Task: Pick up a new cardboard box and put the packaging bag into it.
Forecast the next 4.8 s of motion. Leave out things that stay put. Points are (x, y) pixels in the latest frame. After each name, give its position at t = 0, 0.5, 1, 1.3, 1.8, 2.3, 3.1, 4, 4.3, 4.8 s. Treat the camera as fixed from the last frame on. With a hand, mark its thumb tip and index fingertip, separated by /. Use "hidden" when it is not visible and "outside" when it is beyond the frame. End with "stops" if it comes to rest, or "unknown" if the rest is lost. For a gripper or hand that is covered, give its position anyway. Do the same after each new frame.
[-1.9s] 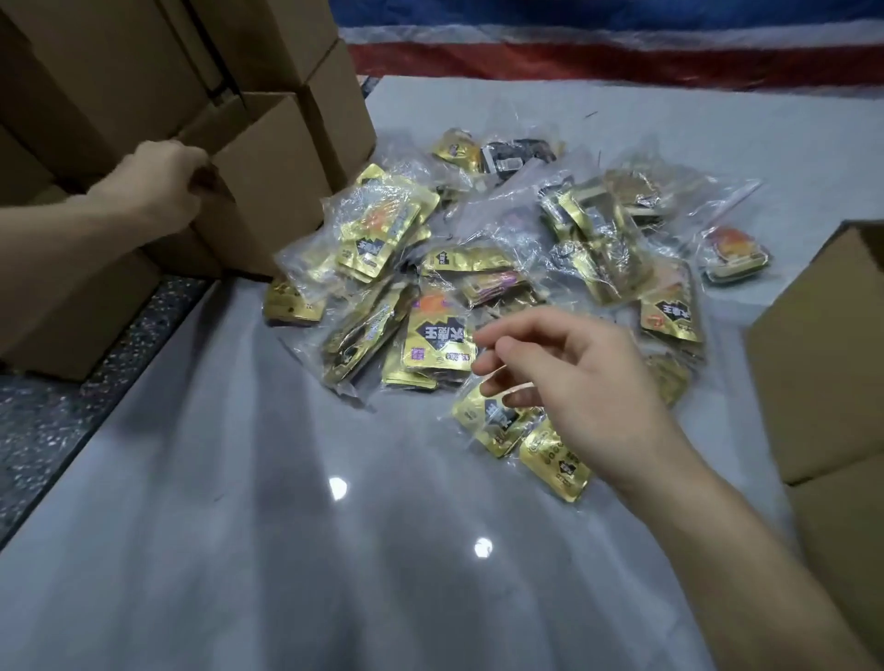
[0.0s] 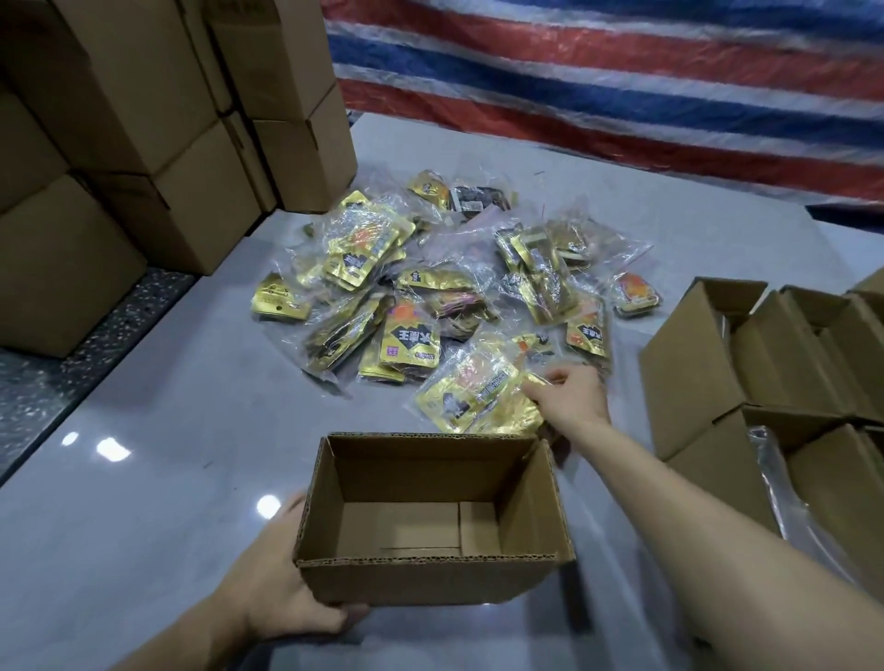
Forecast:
open cardboard box: hidden hidden (434, 519) (436, 519) (437, 517) (441, 531) (448, 555) (431, 538) (443, 540) (419, 541)
clear zip bag of gold packets: (482, 394) (516, 410) (525, 415) (558, 443) (533, 325) (560, 246) (414, 431) (411, 517) (426, 525) (388, 532)
right hand: (520, 386)/(532, 388) (550, 413)/(553, 385) (540, 408)/(523, 344) (532, 409)/(533, 403) (610, 246)/(601, 269) outside/(696, 7) (528, 242)/(509, 290) (464, 546)/(506, 551) (461, 495)/(479, 514) (437, 504)/(444, 507)

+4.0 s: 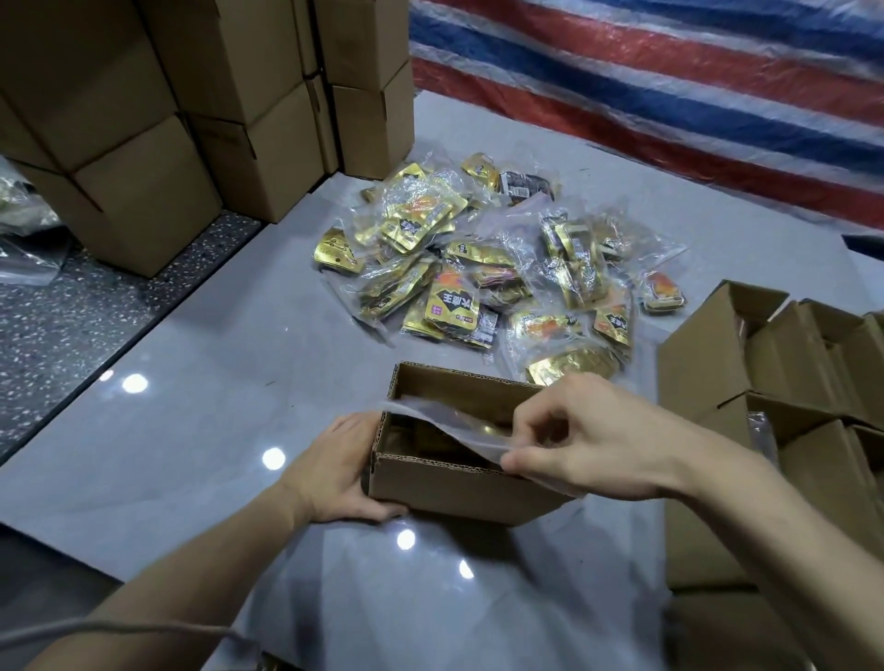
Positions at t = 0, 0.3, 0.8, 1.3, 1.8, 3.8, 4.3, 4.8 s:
open cardboard box: (467, 457) (478, 457) (456, 459) (479, 453) (485, 459) (477, 454) (476, 474) (479, 461)
clear zip bag of gold packets: (459, 430) (466, 443) (435, 443) (466, 467) stops
clear zip bag of gold packets: (566, 362) (566, 362) (566, 362) (566, 362) (576, 363) hidden (505, 380) (495, 400)
right hand: (503, 453)/(537, 460) (499, 422)/(514, 436) (477, 427)/(486, 427) (469, 335)/(489, 381) (513, 383)/(521, 378) unknown

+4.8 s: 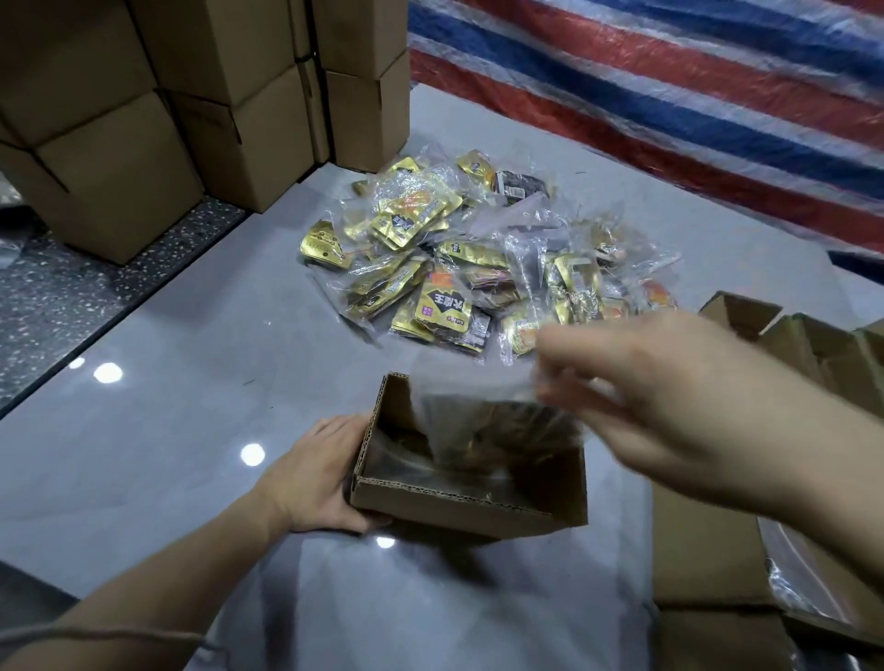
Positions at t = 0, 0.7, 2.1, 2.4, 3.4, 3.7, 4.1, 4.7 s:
open cardboard box: (467, 470) (455, 464) (457, 459) (463, 460) (648, 479) (802, 533) outside outside
clear zip bag of gold packets: (495, 419) (437, 434) hidden hidden hidden hidden hidden hidden
left hand: (390, 527)/(388, 445) (387, 525)/(388, 443) (387, 521)/(382, 460) (384, 525)/(385, 455) (586, 494)/(600, 508) (697, 532)/(734, 549) outside outside
right hand: (548, 388)/(573, 389) (464, 437)/(486, 435) (500, 407)/(485, 375) (541, 428)/(540, 435) (775, 562)/(742, 535) outside outside outside

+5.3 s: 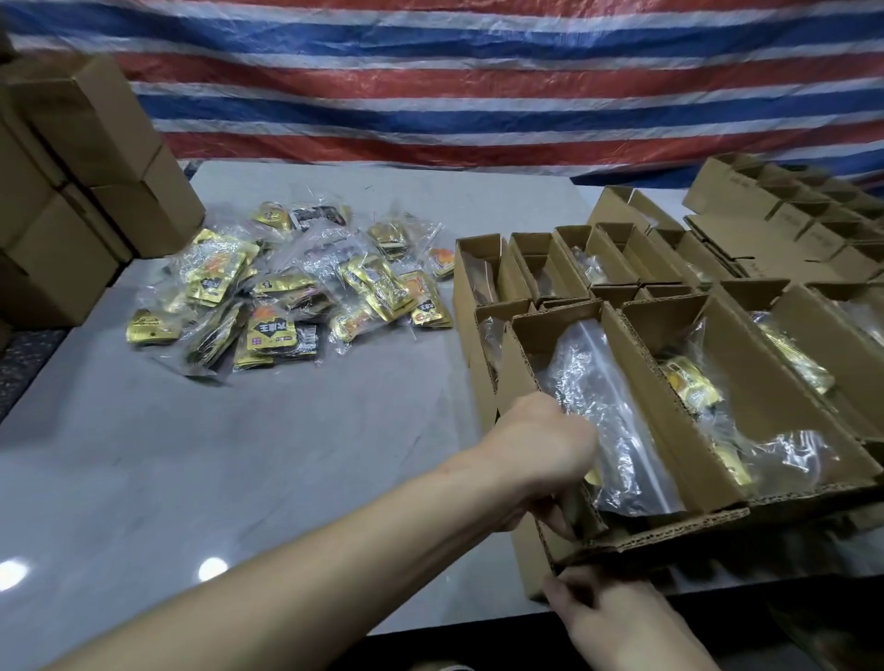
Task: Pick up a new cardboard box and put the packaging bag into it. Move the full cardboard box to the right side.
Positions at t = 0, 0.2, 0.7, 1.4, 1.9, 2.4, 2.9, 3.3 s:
open cardboard box: (615, 426) (623, 425) (596, 447) (623, 433) (488, 393) stops
left hand: (552, 453)/(570, 468) (577, 456)/(592, 485) (527, 461)/(544, 477) (594, 411)/(568, 422) (542, 376)/(517, 393) (347, 358)/(355, 374) (252, 333)/(264, 344) (207, 302)/(214, 307)
right hand: (535, 550)/(532, 538) (537, 563)/(547, 578) (494, 579)/(507, 549) (485, 589)/(503, 560) (392, 503)/(409, 482) unknown

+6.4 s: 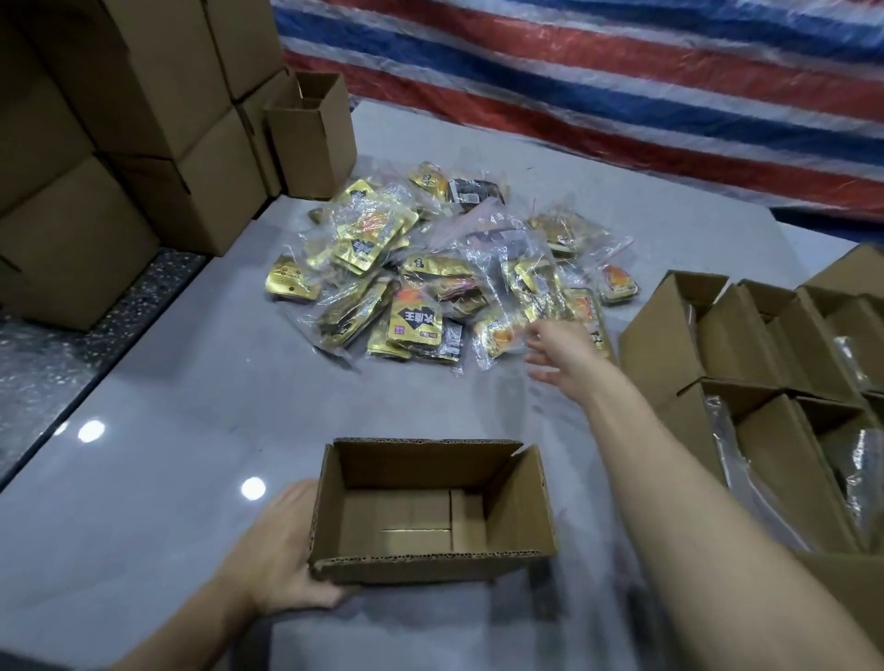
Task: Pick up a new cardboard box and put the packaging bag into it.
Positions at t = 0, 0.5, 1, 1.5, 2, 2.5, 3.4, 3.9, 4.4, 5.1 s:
clear zip bag of stacked gold packets: (532, 288) (527, 288) (514, 292) (471, 276) (495, 233) (449, 354) (424, 481) (424, 487) (439, 488) (398, 483)
right hand: (537, 326)/(529, 328) (518, 337)/(515, 330) (529, 294)/(536, 276) (462, 157)/(474, 187) (503, 84)/(496, 114) (469, 166)/(446, 210) (421, 427)/(427, 437) (429, 441)/(423, 444) (455, 411)/(423, 406) (414, 499)/(443, 495)

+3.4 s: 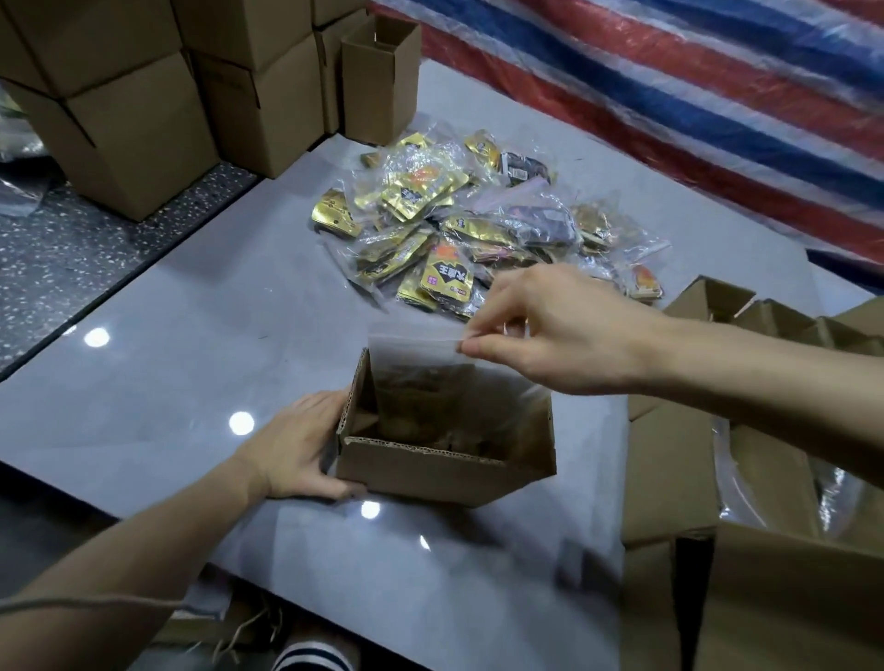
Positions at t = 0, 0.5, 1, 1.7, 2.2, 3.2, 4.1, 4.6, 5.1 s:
clear zip bag of stacked gold packets: (449, 394) (446, 402) (457, 408) (415, 404) (420, 404) (461, 414) stops
clear zip bag of gold and orange packets: (540, 281) (540, 281) (540, 281) (540, 281) (540, 281) (537, 295) (542, 315) (551, 286) (579, 222)
left hand: (365, 491)/(373, 432) (364, 485)/(363, 430) (362, 488)/(363, 437) (364, 483)/(367, 416) (365, 486)/(372, 427) (364, 480)/(381, 405) (362, 482)/(368, 416) stops
right hand: (460, 340)/(461, 354) (462, 357)/(454, 363) (486, 341)/(456, 334) (427, 421)/(452, 425) (438, 394)/(444, 423) (495, 322)/(510, 320) (536, 360)/(533, 343) (604, 258)/(597, 247) (606, 180)/(615, 195)

